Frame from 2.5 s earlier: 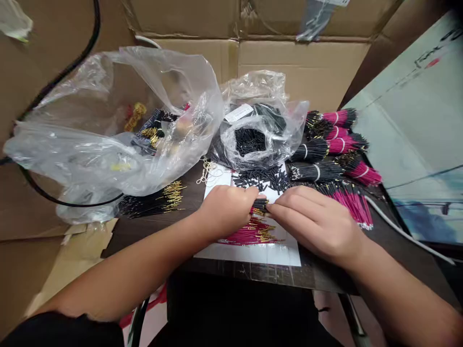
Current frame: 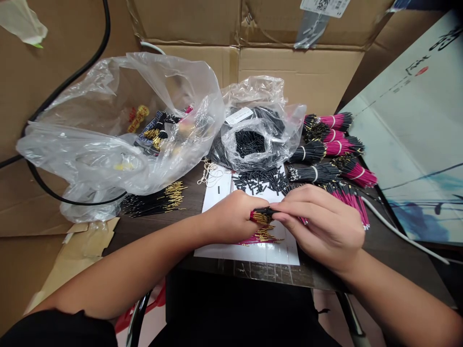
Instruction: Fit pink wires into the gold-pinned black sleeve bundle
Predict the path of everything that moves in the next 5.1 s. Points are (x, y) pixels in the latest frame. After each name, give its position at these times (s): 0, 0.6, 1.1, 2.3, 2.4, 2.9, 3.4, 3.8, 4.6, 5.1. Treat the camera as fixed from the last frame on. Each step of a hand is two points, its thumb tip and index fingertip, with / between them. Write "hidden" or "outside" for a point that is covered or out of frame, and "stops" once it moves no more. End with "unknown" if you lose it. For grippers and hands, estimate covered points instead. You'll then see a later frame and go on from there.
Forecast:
bundle of pink wires with gold pins and black sleeves: (260, 216) (262, 218) (260, 218) (258, 211) (258, 211) (258, 210) (258, 211) (259, 214) (254, 206) (260, 204)
left hand: (260, 220)/(258, 226) (264, 223)/(260, 229) (258, 220)/(256, 225) (268, 210)/(257, 211) (267, 208)/(256, 210) (261, 207)/(255, 206) (255, 212)/(254, 215) (253, 217)/(253, 222) (273, 222)/(251, 225) (285, 222)/(261, 225)
right hand: (279, 218)/(273, 210) (285, 214)/(280, 206) (282, 223)/(276, 217) (277, 225)/(275, 222) (276, 224)/(275, 220) (276, 222)/(272, 213) (285, 222)/(272, 216) (286, 223)/(273, 215) (271, 228)/(263, 200) (279, 218)/(274, 190)

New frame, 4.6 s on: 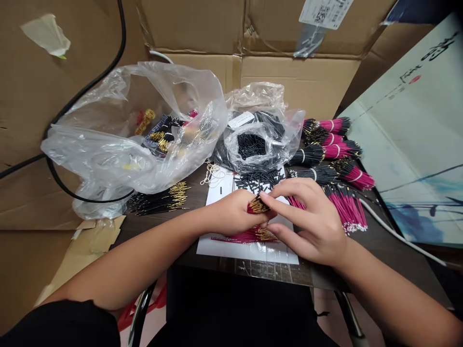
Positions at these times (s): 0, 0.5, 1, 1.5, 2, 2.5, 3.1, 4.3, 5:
bundle of pink wires with gold pins and black sleeves: (256, 205) (261, 203) (258, 207) (257, 207) (227, 170) (233, 173) (253, 197) (250, 198) (247, 193)
left hand: (274, 221)/(253, 223) (285, 220)/(262, 224) (271, 220)/(260, 229) (256, 211)/(261, 215) (244, 164)/(239, 181) (248, 170)/(242, 186) (268, 202)/(250, 207) (274, 206)/(268, 207) (270, 199)/(267, 198)
right hand: (271, 226)/(265, 198) (279, 216)/(274, 189) (277, 219)/(266, 206) (272, 220)/(262, 206) (275, 193)/(273, 186) (261, 184)/(259, 185) (271, 198)/(266, 199) (282, 208)/(273, 202) (276, 206)/(293, 170)

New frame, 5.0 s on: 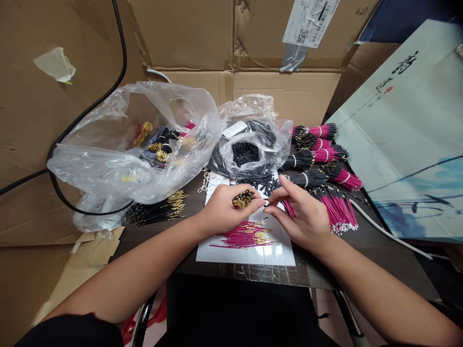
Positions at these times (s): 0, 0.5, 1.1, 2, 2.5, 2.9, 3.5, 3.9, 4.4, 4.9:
bundle of pink wires with gold pins and black sleeves: (242, 200) (249, 205) (247, 208) (253, 206) (253, 205) (253, 205) (253, 206) (254, 208) (250, 206) (247, 211)
left hand: (264, 204)/(261, 203) (266, 210)/(254, 217) (260, 207)/(259, 208) (252, 207)/(255, 202) (249, 205)/(250, 200) (247, 206)/(249, 200) (245, 206)/(248, 200) (246, 206)/(248, 201) (251, 207)/(257, 205) (256, 213)/(260, 212)
right hand: (269, 211)/(281, 177) (270, 212)/(273, 192) (268, 209)/(265, 203) (269, 219)/(265, 211) (269, 219)/(264, 212) (269, 219)/(264, 213) (270, 219)/(264, 212) (269, 220)/(263, 211) (265, 227)/(260, 202) (267, 212)/(262, 197)

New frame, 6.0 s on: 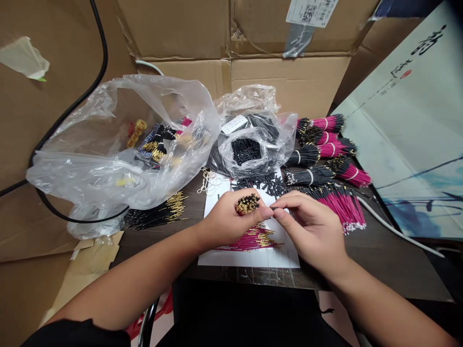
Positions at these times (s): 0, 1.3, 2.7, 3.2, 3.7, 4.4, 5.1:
bundle of pink wires with gold pins and black sleeves: (246, 204) (248, 212) (258, 214) stops
left hand: (275, 216)/(261, 214) (272, 224)/(268, 218) (277, 231)/(262, 224) (279, 233)/(262, 226) (280, 231)/(261, 226) (280, 231)/(261, 227) (272, 224)/(260, 222)

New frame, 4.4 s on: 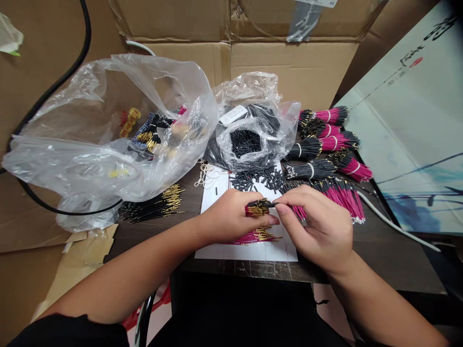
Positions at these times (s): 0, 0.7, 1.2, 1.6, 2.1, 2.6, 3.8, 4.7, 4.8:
left hand: (278, 225)/(259, 220) (271, 217)/(258, 216) (269, 215)/(260, 213) (267, 210)/(259, 210) (254, 209)/(255, 210) (259, 211)/(252, 217) (283, 244)/(271, 242) (282, 240)/(272, 243) (283, 240)/(272, 243)
right hand: (281, 212)/(276, 205) (280, 213)/(276, 208) (278, 214)/(276, 211) (278, 214)/(275, 208) (277, 216)/(275, 211) (276, 211)/(271, 202) (281, 220)/(272, 213) (284, 222)/(281, 217) (286, 220)/(285, 217)

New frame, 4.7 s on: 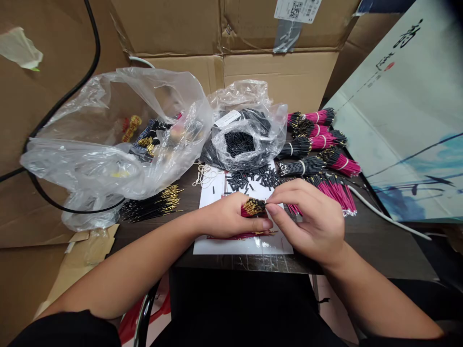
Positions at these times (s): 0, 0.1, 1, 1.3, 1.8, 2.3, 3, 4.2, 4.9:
left hand: (273, 228)/(265, 234) (274, 227)/(265, 233) (273, 231)/(262, 232) (274, 228)/(255, 229) (274, 228)/(266, 235) (274, 231)/(269, 244) (272, 230)/(272, 247) (257, 240)/(277, 245) (253, 240)/(278, 243)

